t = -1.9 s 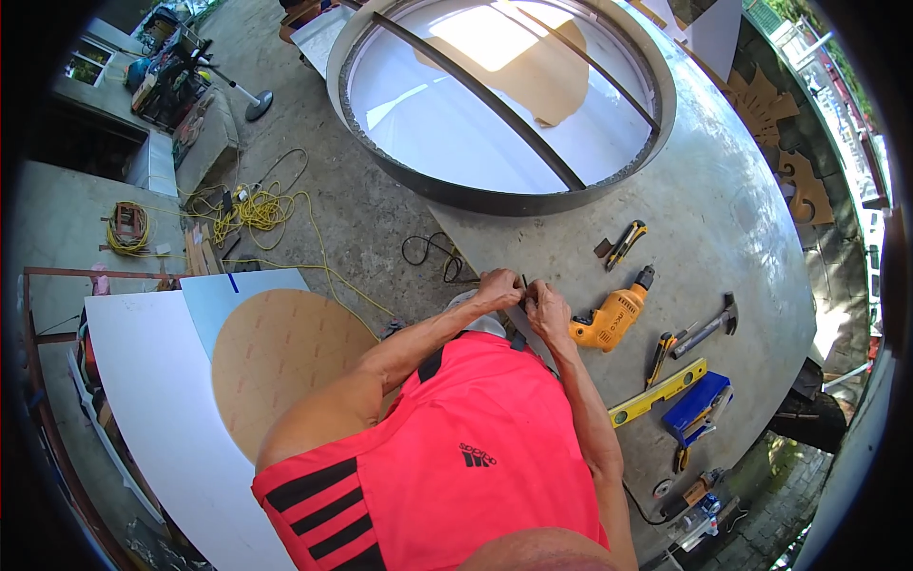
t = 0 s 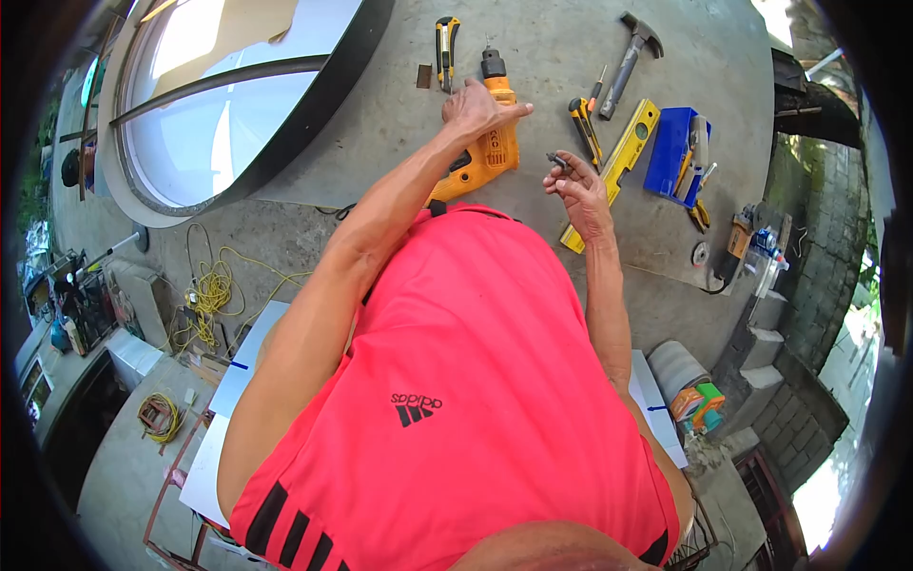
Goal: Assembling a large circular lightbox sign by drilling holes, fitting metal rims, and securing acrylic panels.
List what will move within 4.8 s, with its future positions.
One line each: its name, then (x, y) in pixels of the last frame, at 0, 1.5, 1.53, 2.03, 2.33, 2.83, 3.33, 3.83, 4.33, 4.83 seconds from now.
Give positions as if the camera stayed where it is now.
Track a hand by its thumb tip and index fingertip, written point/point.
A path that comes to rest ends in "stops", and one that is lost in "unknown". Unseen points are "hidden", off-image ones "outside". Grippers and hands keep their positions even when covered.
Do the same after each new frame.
orange electric drill: (489, 138) (421, 81) (428, 83) (500, 142) (525, 156) (529, 160) (519, 175) (504, 167) (494, 165) (497, 155)
black chuck key: (558, 161) (552, 84) (553, 83) (553, 80) (567, 86) (578, 112) (567, 135) (535, 124) (534, 117) (531, 110)
thin drill bit: (488, 43) outside outside (479, 14) (535, 47) (553, 79) (557, 105) (530, 92) (518, 90) (521, 83)
left hand: (525, 110)/(471, 95) (420, 59)/(436, 8) (427, 62)/(436, 9) (539, 139)/(508, 92) (568, 161)/(532, 106) (561, 168)/(536, 122) (557, 128)/(542, 126) (537, 105)/(522, 114) (523, 99)/(509, 111) (513, 93)/(526, 101)
right hand: (563, 171)/(559, 153) (569, 77)/(565, 74) (568, 76)/(565, 73) (573, 75)/(569, 69) (574, 75)/(566, 76) (582, 100)/(578, 101) (566, 116)/(557, 123) (541, 99)/(536, 118) (542, 91)/(531, 117) (547, 113)/(536, 100)

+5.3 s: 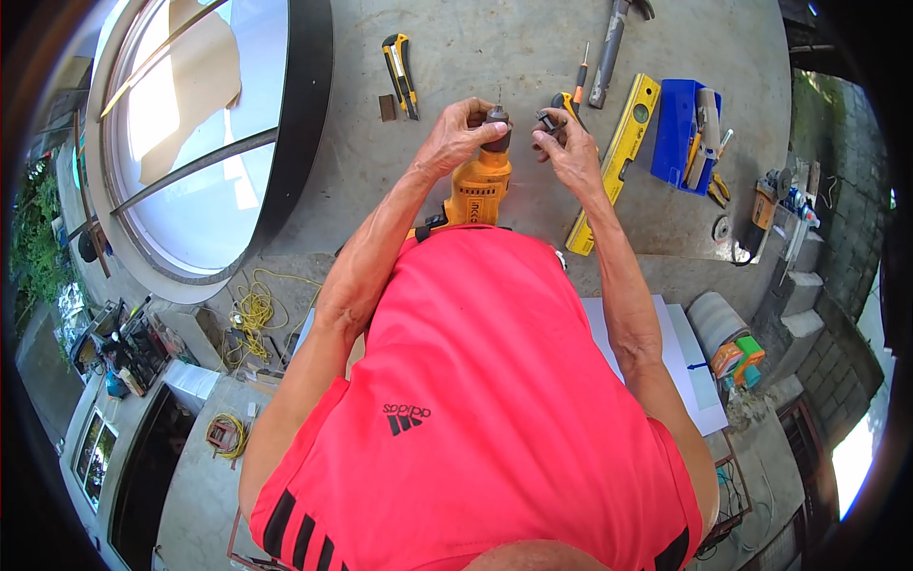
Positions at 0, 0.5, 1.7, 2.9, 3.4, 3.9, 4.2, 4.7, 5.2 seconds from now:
black chuck key: (549, 127) (533, 141) (541, 138) (522, 125) (523, 129) (534, 148) (533, 144) (536, 155) (530, 154)
thin drill bit: (499, 94) (509, 94) hidden hidden (511, 99) (511, 102) (513, 103) (525, 118) (509, 104)
left hand: (508, 124)/(502, 114) (513, 141)/(497, 117) (526, 122)/(519, 107) (514, 100)/(512, 108) (512, 127)/(513, 114) (508, 130)/(513, 117) (509, 134)/(515, 120) (516, 149)/(516, 130) (497, 127)/(496, 114)
right hand: (537, 135)/(541, 116) (538, 126)/(534, 131) (556, 109)/(539, 133) (526, 134)/(531, 127) (526, 133)/(532, 125) (539, 129)/(532, 136) (536, 125)/(529, 132) (530, 123)/(528, 153) (525, 100)/(514, 119)

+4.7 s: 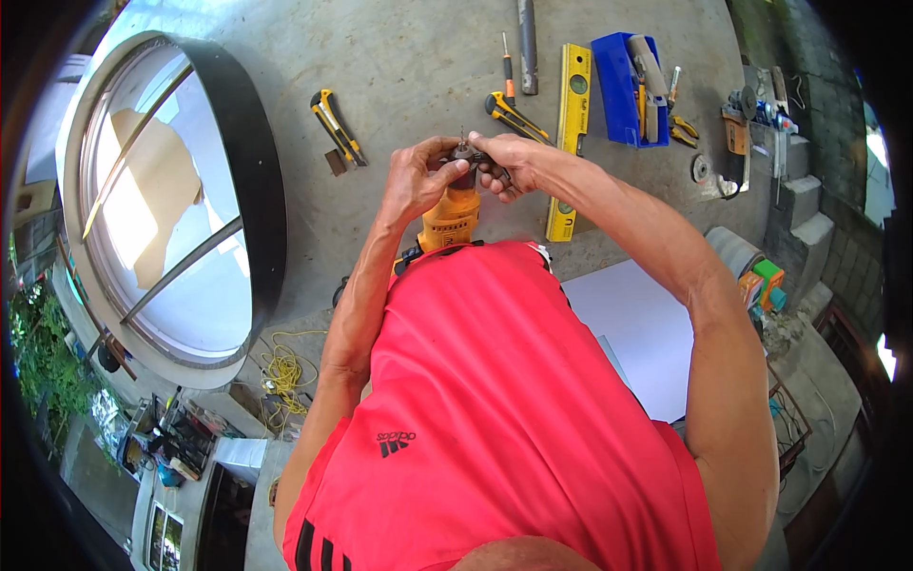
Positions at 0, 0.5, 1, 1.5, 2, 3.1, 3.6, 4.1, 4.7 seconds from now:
orange electric drill: (451, 217) (441, 212) (438, 210) (434, 203) (434, 203) (434, 203) hidden hidden hidden
thin drill bit: (462, 133) (444, 123) (427, 114) (412, 107) (410, 68) (410, 68) hidden hidden hidden
left hand: (463, 165)/(458, 145) (439, 149)/(437, 135) (434, 122)/(438, 126) (417, 85)/(413, 94) (410, 119)/(389, 96) (621, 379)/(610, 370) (644, 398)/(641, 390) (672, 403)/(672, 398) (650, 482)/(671, 484)
right hand: (472, 132)/(479, 163) (457, 114)/(455, 135) (459, 153)/(460, 138) (473, 168)/(483, 166) (494, 160)/(505, 144) (606, 279)/(604, 279) (667, 445)/(667, 442) (651, 489)/(655, 493) (653, 492)/(653, 494)

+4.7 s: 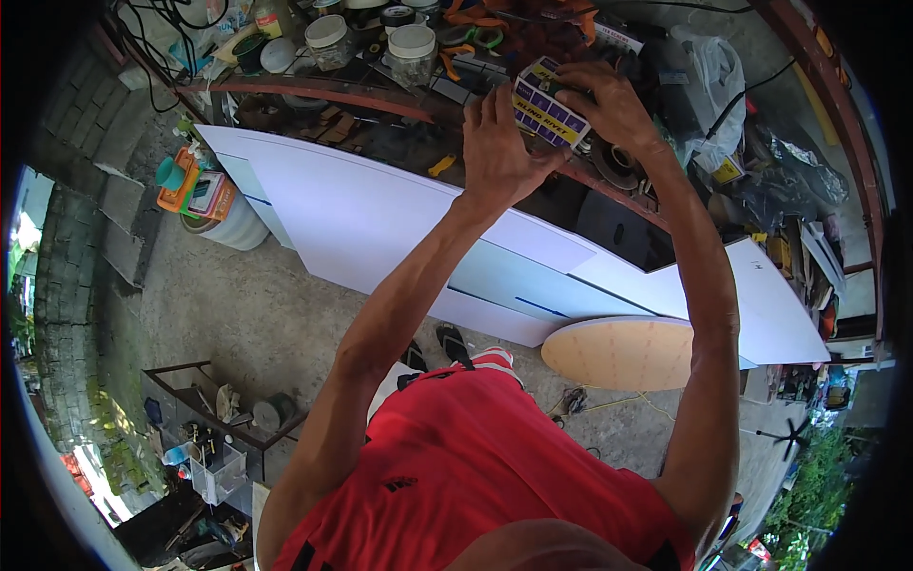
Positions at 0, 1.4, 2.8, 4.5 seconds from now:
purple and yellow rivet box: (552, 107) (553, 109) (494, 107) (426, 76)
left hand: (558, 150)/(511, 85) (569, 151)/(514, 94) (400, 263)/(399, 264) (258, 332)/(258, 335)
right hand: (564, 96)/(561, 77) (586, 91)/(573, 72) (498, 106)/(490, 84) (301, 161)/(306, 161)

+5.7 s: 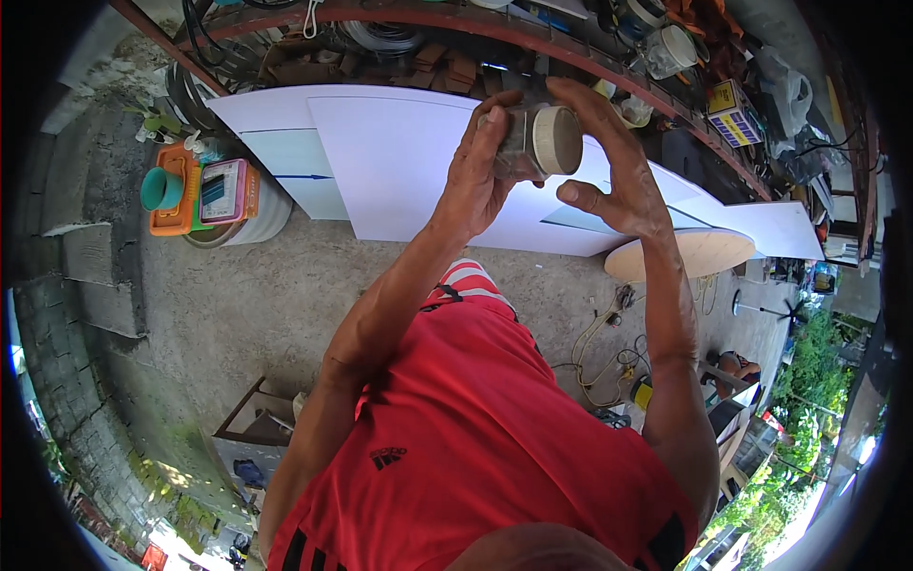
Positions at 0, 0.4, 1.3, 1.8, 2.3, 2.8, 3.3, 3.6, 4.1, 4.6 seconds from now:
clear plastic jar of screws: (516, 144) (496, 168) (465, 191) (483, 186) (483, 195) (499, 219) (498, 202) (508, 203) (516, 241) (566, 258)
off-white jar lid: (559, 140) (552, 165) (498, 189) (577, 151) (553, 179) (522, 162) (485, 147) (498, 158) (517, 196) (585, 221)
left hand: (493, 102)/(518, 95) (466, 133)/(505, 139) (439, 150)/(481, 151) (434, 152)/(473, 144) (435, 158)/(476, 146) (461, 174)/(507, 173) (462, 168)/(483, 158) (461, 170)/(497, 174) (478, 206)/(513, 217) (555, 227)/(588, 240)
right hand: (539, 184)/(554, 96) (562, 200)/(532, 179) (512, 223)/(468, 176) (560, 196)/(555, 119) (548, 215)/(538, 152) (534, 213)/(506, 141) (529, 223)/(528, 208) (537, 224)/(538, 220) (542, 260)/(536, 252) (605, 296)/(601, 286)

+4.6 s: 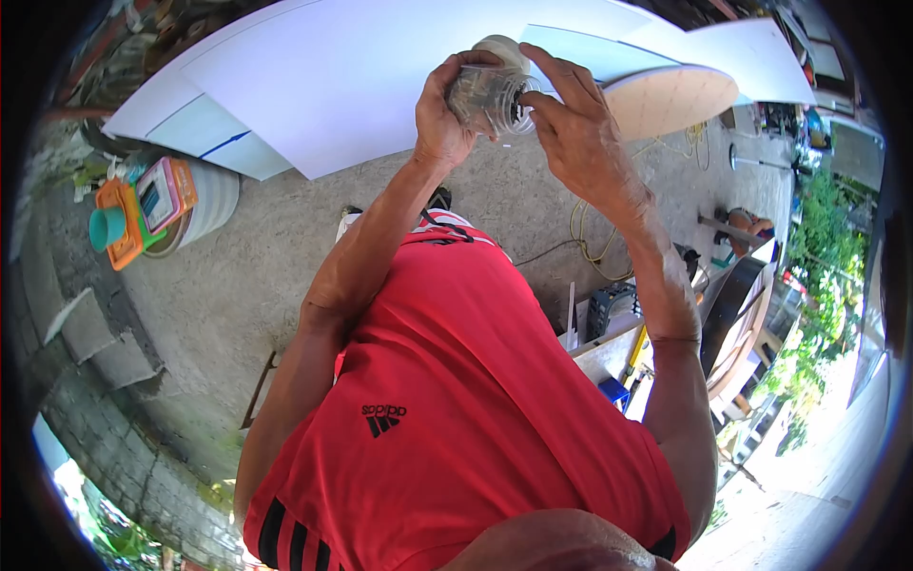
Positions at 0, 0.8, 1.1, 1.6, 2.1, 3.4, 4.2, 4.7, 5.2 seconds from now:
clear plastic jar of screws: (489, 98) (586, 147) (573, 147) (583, 159) (639, 223) (711, 313) (703, 335) (698, 339) (692, 325)
off-white jar lid: (499, 53) (595, 119) (583, 122) (603, 134) (664, 212) (720, 321) (708, 345) (703, 349) (691, 340)
small metal screwdriver bit: hidden hidden hidden hidden hidden (722, 346) (710, 373) (691, 379) hidden
left hand: (447, 60)/(496, 61) (576, 108)/(592, 122) (564, 109)/(580, 124) (576, 114)/(594, 138) (649, 185)/(658, 209) (725, 300)/(719, 316) (716, 324)/(709, 339) (711, 330)/(704, 344) (702, 320)/(694, 340)
right hand: (539, 117)/(531, 108) (604, 171)/(600, 156) (586, 176)/(584, 159) (601, 189)/(601, 180) (655, 251)/(658, 243) (721, 346)/(722, 350) (709, 375)/(710, 375) (691, 384)/(691, 381) (641, 345)/(641, 345)

